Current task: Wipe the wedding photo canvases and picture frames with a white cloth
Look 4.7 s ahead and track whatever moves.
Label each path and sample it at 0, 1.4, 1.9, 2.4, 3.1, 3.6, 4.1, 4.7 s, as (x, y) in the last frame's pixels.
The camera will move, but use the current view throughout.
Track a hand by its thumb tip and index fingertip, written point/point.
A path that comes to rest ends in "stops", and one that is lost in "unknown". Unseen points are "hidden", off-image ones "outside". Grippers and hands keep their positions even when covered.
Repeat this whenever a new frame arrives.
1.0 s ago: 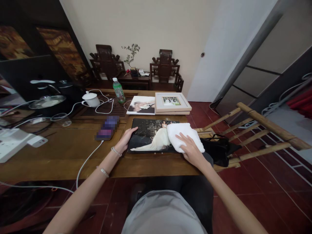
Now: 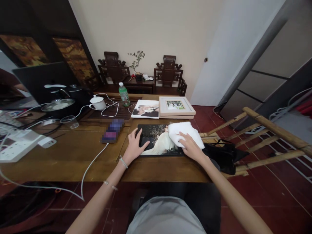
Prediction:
white cloth: (185, 135) (181, 128) (183, 137) (181, 133) (181, 123) (186, 147) (180, 126) (182, 134)
right hand: (187, 148)/(177, 143) (182, 137)/(173, 133) (186, 150)/(176, 147) (182, 146)/(172, 143) (180, 130)/(173, 127) (189, 163)/(178, 163) (180, 134)/(172, 130) (183, 146)/(175, 142)

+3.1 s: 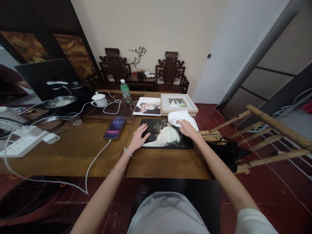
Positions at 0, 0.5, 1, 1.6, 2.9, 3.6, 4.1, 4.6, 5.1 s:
white cloth: (183, 121) (188, 144) (182, 123) (184, 132) (185, 126) (176, 120) (178, 144) (170, 119) (169, 141)
right hand: (182, 128)/(175, 125) (191, 161)/(180, 160) (182, 132)/(174, 128) (185, 144)/(177, 140) (186, 137)/(178, 134) (174, 126)/(167, 125) (178, 159)/(168, 158) (168, 124)/(161, 123) (169, 156)/(159, 153)

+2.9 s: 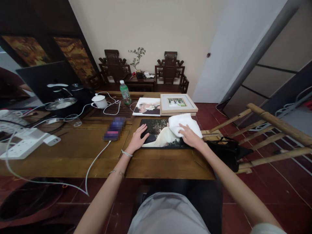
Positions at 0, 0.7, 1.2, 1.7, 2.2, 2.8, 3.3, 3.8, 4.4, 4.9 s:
white cloth: (185, 126) (175, 120) (177, 144) (169, 119) (169, 141) (166, 126) (165, 129) (160, 142) (152, 119) (183, 124)
left hand: (149, 133)/(149, 126) (148, 133)/(149, 126) (146, 132)/(148, 126) (146, 132)/(148, 126) (146, 132)/(149, 126) (146, 132)/(149, 126) (146, 131)/(148, 126) (142, 128)/(145, 122) (147, 133)/(149, 127) (147, 133)/(150, 127)
right hand: (186, 136)/(178, 134) (174, 126)/(167, 125) (178, 159)/(167, 158) (167, 124)/(160, 123) (169, 156)/(158, 153) (163, 136)/(155, 133) (162, 137)/(155, 135) (163, 156)/(153, 159) (148, 124)/(142, 123) (183, 133)/(175, 130)

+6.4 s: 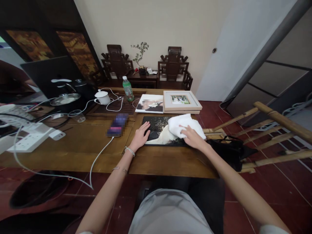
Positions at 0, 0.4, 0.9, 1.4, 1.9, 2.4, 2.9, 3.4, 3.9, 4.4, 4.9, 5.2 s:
white cloth: (186, 127) (186, 119) (190, 139) (185, 118) (190, 141) (179, 119) (180, 141) (173, 119) (174, 137) (169, 122) (173, 132) (167, 124)
right hand: (187, 137)/(179, 136) (186, 127)/(179, 125) (194, 154)/(183, 153) (185, 126)/(179, 124) (193, 157)/(181, 155) (177, 128)/(170, 125) (181, 155)/(170, 154) (171, 126)/(164, 124) (174, 151)/(164, 148) (166, 131)/(158, 128) (174, 144)/(165, 141) (161, 133)/(154, 128)

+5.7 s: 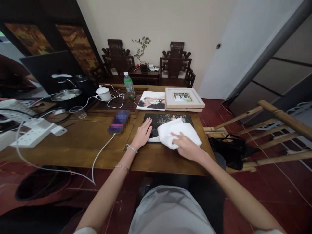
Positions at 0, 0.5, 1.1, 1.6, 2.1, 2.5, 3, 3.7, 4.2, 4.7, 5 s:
white cloth: (178, 133) (160, 115) (189, 120) (191, 132) (191, 120) (194, 140) (187, 114) (192, 134) (187, 118) (192, 136) (187, 119)
right hand: (181, 147)/(171, 146) (156, 120)/(149, 118) (188, 127)/(180, 124) (193, 145)/(184, 143) (191, 130)/(183, 125) (199, 157)/(189, 156) (189, 119)/(183, 120) (195, 147)/(187, 147) (187, 127)/(181, 126) (196, 151)/(186, 150) (186, 127)/(181, 127)

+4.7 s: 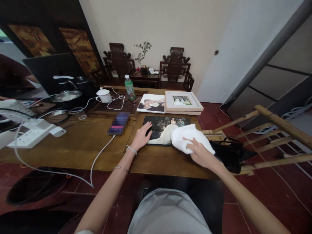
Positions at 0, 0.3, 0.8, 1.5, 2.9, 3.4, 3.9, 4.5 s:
white cloth: (191, 139) (186, 122) (189, 140) (182, 119) (182, 137) (177, 127) (176, 119) (174, 134)
right hand: (194, 153)/(185, 153) (185, 129)/(180, 129) (192, 156)/(182, 154) (180, 128)/(173, 125) (183, 153)/(173, 151) (177, 136)/(169, 134) (174, 125)/(167, 124) (173, 146)/(164, 143)

